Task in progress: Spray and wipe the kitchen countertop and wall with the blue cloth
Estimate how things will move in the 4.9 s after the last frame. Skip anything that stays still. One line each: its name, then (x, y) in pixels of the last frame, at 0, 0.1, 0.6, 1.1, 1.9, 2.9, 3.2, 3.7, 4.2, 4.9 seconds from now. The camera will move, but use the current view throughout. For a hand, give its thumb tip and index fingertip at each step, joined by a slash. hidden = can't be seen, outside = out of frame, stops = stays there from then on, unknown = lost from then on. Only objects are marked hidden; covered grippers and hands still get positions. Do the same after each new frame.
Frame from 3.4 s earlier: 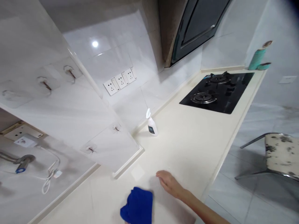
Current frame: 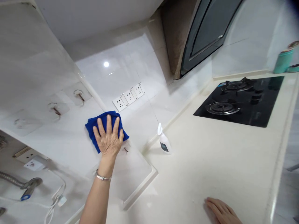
blue cloth: (107, 129) (111, 128) (89, 137) (71, 143) (96, 145) (121, 172) (129, 181) (129, 185) (137, 154) (143, 169)
left hand: (122, 132)/(118, 119) (125, 130)/(124, 117) (106, 140)/(103, 127) (94, 142)/(82, 127) (112, 143)/(105, 131) (130, 170)/(126, 162) (135, 182)/(137, 172) (134, 187)/(142, 180) (144, 159)/(149, 148) (149, 175)/(154, 166)

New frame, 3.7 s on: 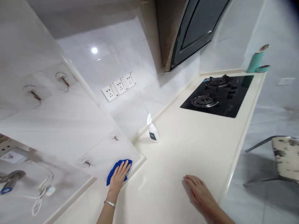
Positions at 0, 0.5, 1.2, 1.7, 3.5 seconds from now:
blue cloth: (119, 171) (127, 143) (132, 157) (123, 169) (65, 162)
left hand: (123, 173)/(131, 166) (134, 147)/(138, 137) (138, 162)/(143, 153) (127, 173)/(135, 166) (53, 160)/(56, 151)

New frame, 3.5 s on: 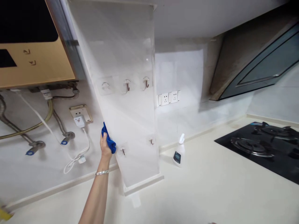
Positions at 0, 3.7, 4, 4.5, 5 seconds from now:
blue cloth: (108, 139) (111, 119) (109, 122) (112, 149) (122, 173)
left hand: (105, 133)/(105, 128) (125, 122)/(122, 109) (114, 123)/(99, 113) (111, 144)/(109, 137) (121, 168)/(122, 164)

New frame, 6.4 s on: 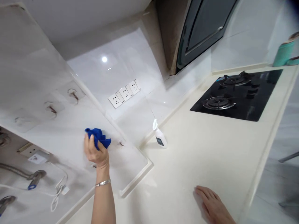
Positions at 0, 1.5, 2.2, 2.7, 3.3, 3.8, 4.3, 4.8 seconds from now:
blue cloth: (98, 138) outside outside outside outside stops
left hand: (99, 142)/(93, 137) (138, 212)/(139, 205) outside/(161, 223) outside outside outside outside outside
right hand: (206, 203)/(194, 193) (206, 206)/(197, 197) (177, 219)/(175, 221) (175, 211)/outside (174, 214)/(174, 211) (175, 216)/(175, 209) (173, 214)/(176, 212) (171, 210)/(176, 210)

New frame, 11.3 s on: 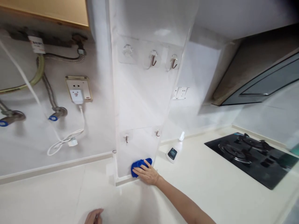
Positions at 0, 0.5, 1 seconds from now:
blue cloth: (141, 167) (118, 160) (108, 141)
right hand: (139, 175)/(133, 171) (116, 168)/(109, 166) (103, 150)/(101, 145)

